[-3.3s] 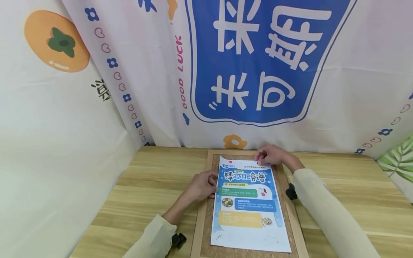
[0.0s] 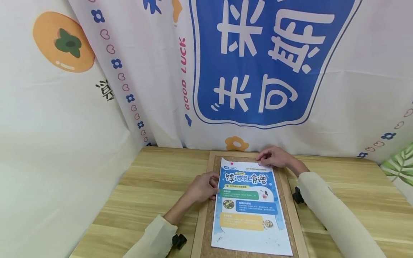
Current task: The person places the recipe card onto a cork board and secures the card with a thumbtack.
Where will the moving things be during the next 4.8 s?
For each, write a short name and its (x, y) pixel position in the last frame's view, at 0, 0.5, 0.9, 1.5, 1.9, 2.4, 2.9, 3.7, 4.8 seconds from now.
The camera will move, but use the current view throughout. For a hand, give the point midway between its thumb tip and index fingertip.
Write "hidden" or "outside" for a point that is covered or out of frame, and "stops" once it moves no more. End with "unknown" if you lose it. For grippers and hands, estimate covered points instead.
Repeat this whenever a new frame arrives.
right hand: (252, 162) (252, 162) (252, 161) (265, 164) (285, 182) (300, 195) (302, 200) (303, 204) (314, 214)

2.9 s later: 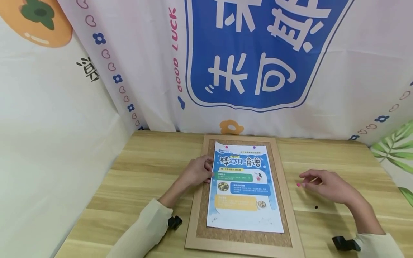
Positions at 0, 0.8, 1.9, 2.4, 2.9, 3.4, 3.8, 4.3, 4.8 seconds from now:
black thumbtack: (316, 207) (316, 207) (316, 207) (316, 207) (316, 207) (316, 207) (316, 207) (311, 203) (300, 195)
right hand: (294, 181) (295, 185) (304, 194) (310, 201) (310, 204) (308, 206) (307, 207) (303, 202) (293, 192)

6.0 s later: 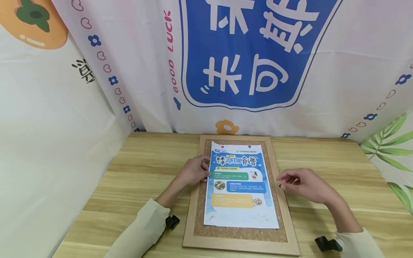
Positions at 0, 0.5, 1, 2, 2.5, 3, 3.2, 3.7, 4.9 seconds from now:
black thumbtack: (280, 186) (271, 187) (262, 187) (246, 194) (237, 199) (226, 208) (224, 212) (220, 217) (215, 219)
right hand: (273, 183) (264, 184) (255, 185) (239, 192) (230, 197) (220, 207) (218, 211) (214, 216) (209, 219)

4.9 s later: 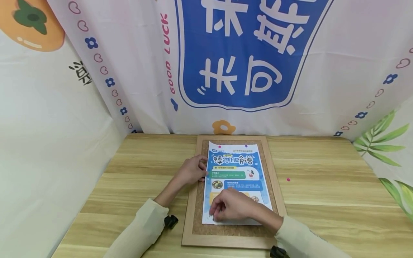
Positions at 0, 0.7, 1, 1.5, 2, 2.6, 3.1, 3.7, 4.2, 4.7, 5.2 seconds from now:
right hand: (208, 217) (208, 216) (208, 215) (207, 214) (207, 213) (207, 214) (233, 193) (265, 178) (276, 176) (281, 176) (281, 178)

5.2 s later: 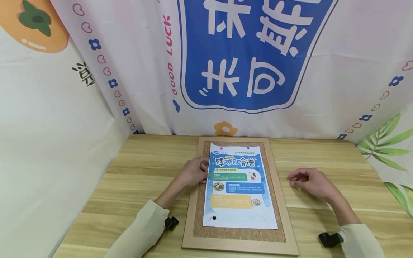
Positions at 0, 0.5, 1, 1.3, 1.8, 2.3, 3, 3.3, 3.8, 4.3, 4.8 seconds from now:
pink thumbtack: (290, 181) (290, 181) (291, 181) (292, 182) (289, 185) (281, 190) (273, 199) (272, 203) (267, 209) (266, 213) (265, 215)
right hand: (283, 181) (284, 182) (284, 182) (286, 183) (283, 185) (274, 190) (266, 199) (265, 202) (261, 209) (260, 212) (259, 214)

